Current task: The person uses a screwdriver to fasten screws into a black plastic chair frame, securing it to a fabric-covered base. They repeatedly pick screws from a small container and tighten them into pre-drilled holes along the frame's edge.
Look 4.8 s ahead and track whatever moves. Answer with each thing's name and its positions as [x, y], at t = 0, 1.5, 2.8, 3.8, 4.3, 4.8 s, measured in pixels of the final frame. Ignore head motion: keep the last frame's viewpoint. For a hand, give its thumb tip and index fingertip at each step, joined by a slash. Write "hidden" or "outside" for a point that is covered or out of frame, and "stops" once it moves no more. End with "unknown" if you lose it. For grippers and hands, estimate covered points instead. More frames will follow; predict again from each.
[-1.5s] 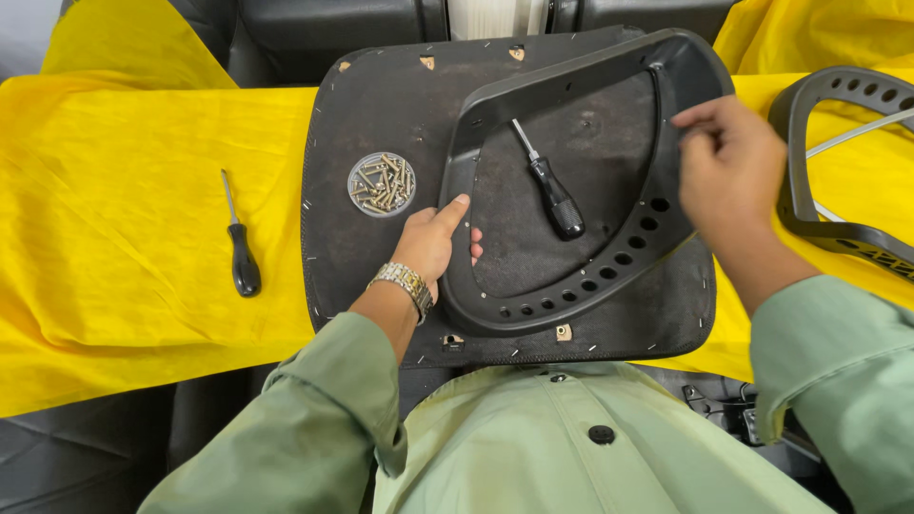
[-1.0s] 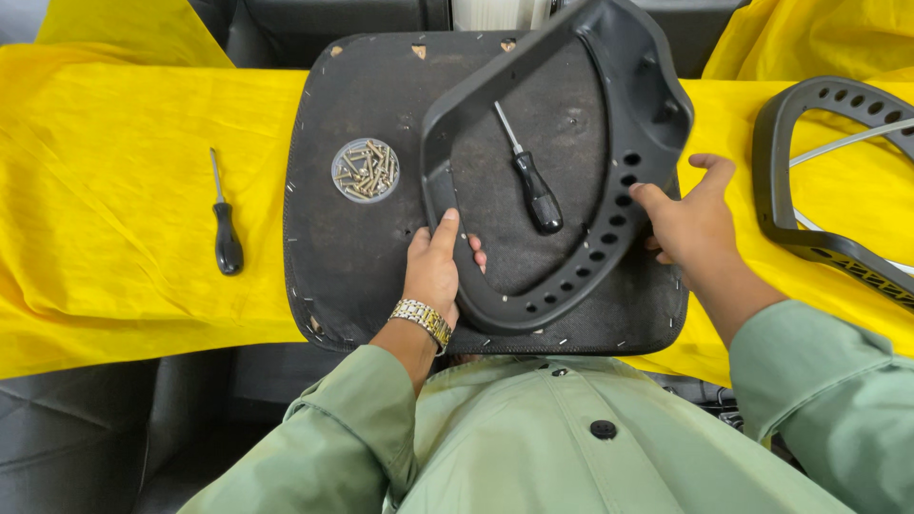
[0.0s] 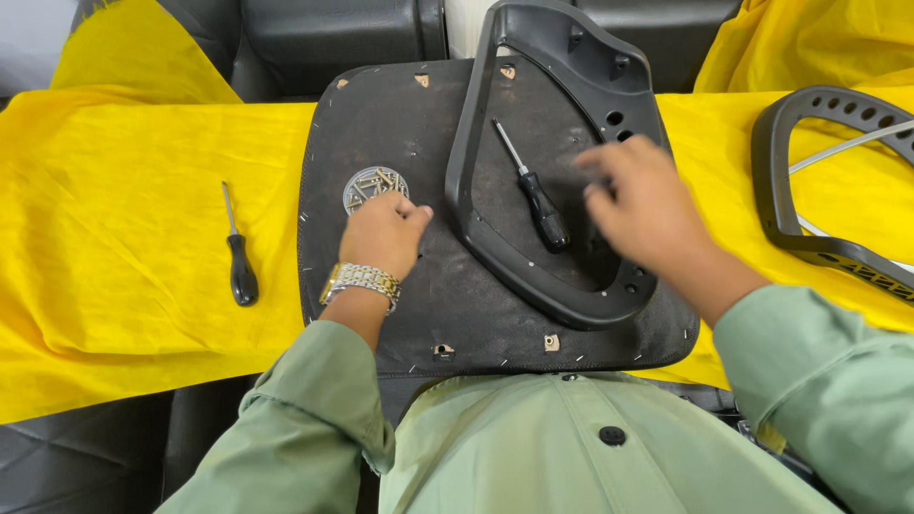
small metal screw: hidden hidden [503, 223] [492, 222] [490, 227] [487, 234]
left hand: [428, 213]/[412, 222] [363, 180]/[357, 179] [456, 233]/[451, 221] [437, 180]/[480, 229] [445, 184]/[480, 230] [445, 189]/[486, 233]
right hand: [595, 197]/[587, 166] [557, 223]/[562, 210] [510, 226]/[511, 229] [500, 221]/[497, 230] [496, 226]/[492, 236] [492, 232]/[487, 239]

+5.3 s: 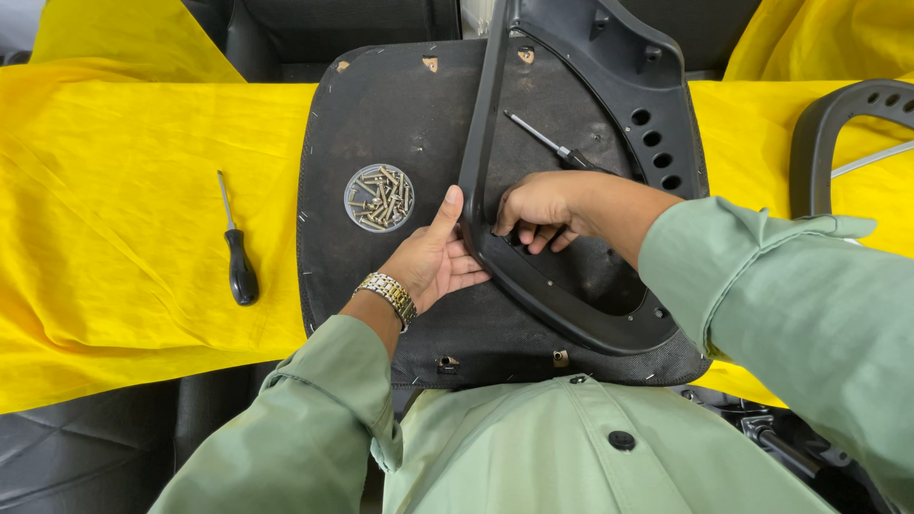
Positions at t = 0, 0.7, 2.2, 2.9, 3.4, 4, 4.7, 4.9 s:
black-handled screwdriver: [574, 160] [574, 160] [536, 162] [524, 171] [519, 172] [488, 172] [496, 165] [497, 165]
right hand: [495, 229]/[493, 234] [502, 222]/[506, 229] [502, 117]/[529, 115] [491, 121]/[520, 120] [486, 122]/[521, 122] [435, 118]/[482, 108] [457, 101]/[499, 107] [458, 99]/[497, 99]

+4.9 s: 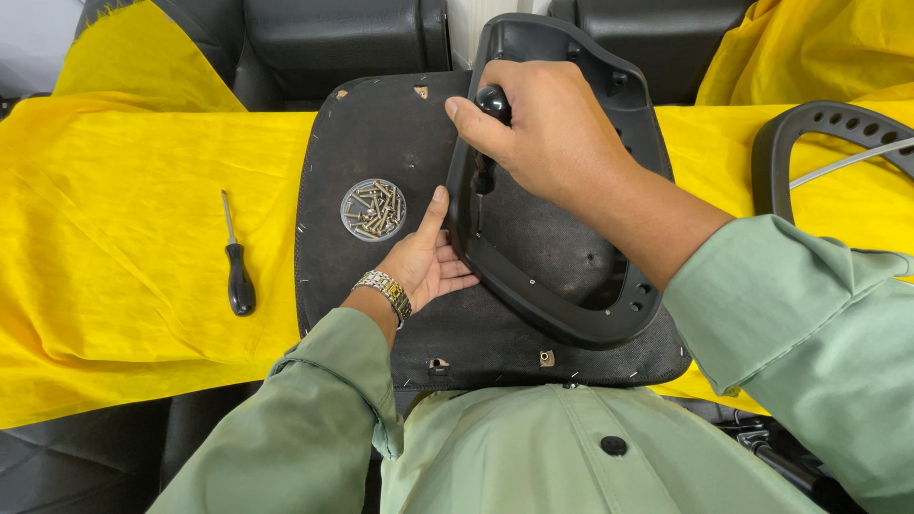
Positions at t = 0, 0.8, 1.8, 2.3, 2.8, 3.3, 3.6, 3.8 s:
right hand: [451, 110]/[488, 112] [449, 115]/[484, 120] [454, 117]/[490, 120] [474, 100]/[504, 108] [467, 108]/[493, 117] stops

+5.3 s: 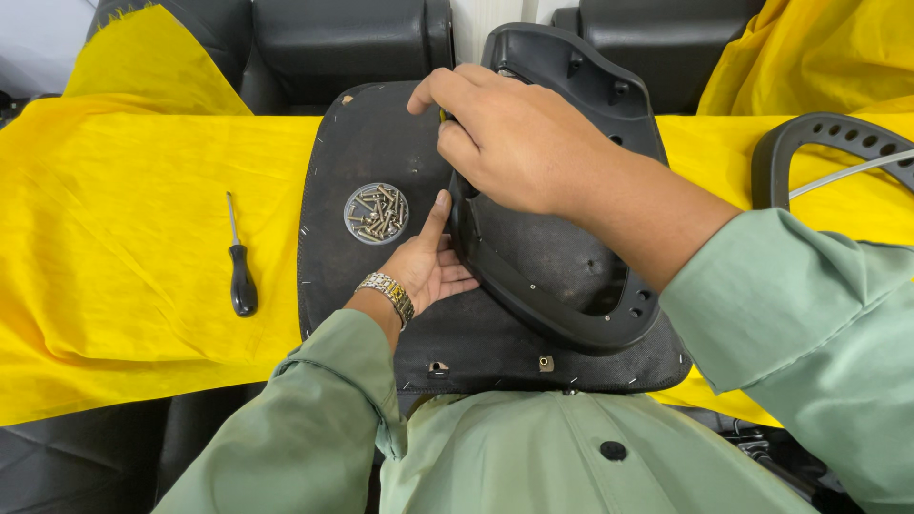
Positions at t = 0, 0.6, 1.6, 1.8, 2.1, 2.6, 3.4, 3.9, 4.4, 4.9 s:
black-handled screwdriver: [464, 180] [464, 180] [469, 189] [463, 189] [472, 185] [474, 187] [476, 182] [476, 188] stops
right hand: [445, 130]/[421, 104] [450, 140]/[430, 110] [432, 153]/[448, 141] [445, 146]/[434, 122] [440, 153]/[444, 141] [460, 146]/[429, 115] [456, 137]/[433, 117] [450, 155]/[455, 136] [457, 169]/[468, 149] [470, 177]/[468, 142]

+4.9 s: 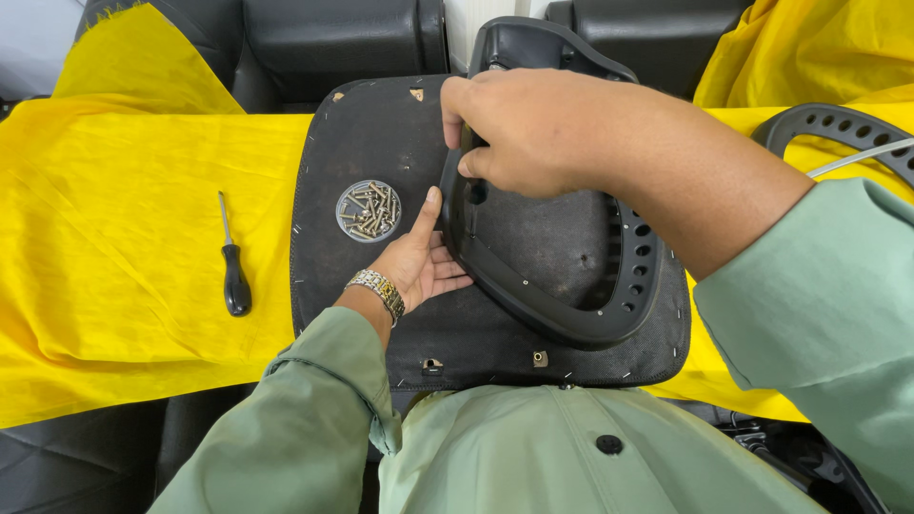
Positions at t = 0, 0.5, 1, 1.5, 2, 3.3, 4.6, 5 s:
right hand: [464, 172]/[463, 136] [480, 171]/[453, 127] [458, 166]/[481, 133] [466, 170]/[476, 137] [475, 157]/[435, 101] [446, 164]/[449, 121] [445, 161]/[459, 134] [476, 173]/[451, 127]

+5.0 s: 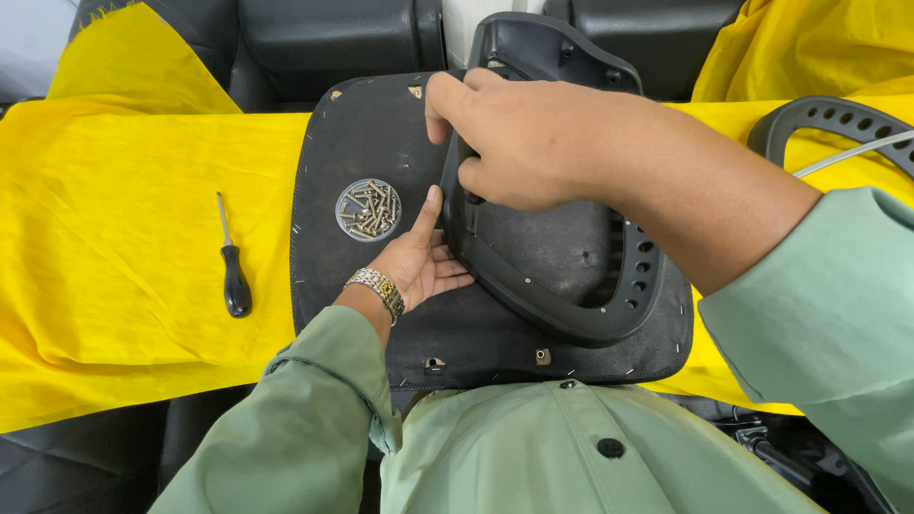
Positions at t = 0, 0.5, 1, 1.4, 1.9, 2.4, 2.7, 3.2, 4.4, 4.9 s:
black plastic armrest frame: [554, 178] [552, 179] [551, 179] [553, 177] [554, 173] [545, 171] [541, 165] [580, 184] [582, 175] [556, 165]
black-handled screwdriver: [474, 196] [475, 187] [476, 186] [528, 105] [527, 212] [527, 213] [527, 213] [527, 213] [536, 255] [544, 234]
left hand: [429, 186]/[463, 236] [427, 186]/[472, 236] [426, 187]/[467, 237] [426, 187]/[472, 235] [426, 188]/[464, 231] [452, 213]/[453, 209] [409, 180]/[402, 172] [466, 250]/[454, 251] [477, 238]/[398, 216] [437, 180]/[396, 145]
right hand: [475, 174]/[450, 128] [451, 159]/[462, 125] [441, 161]/[469, 122] [529, 85]/[549, 71] [526, 236]/[533, 199] [640, 232]/[597, 210] [593, 293]/[566, 234] [518, 306]/[545, 258] [535, 278]/[549, 252] [543, 252]/[546, 232]

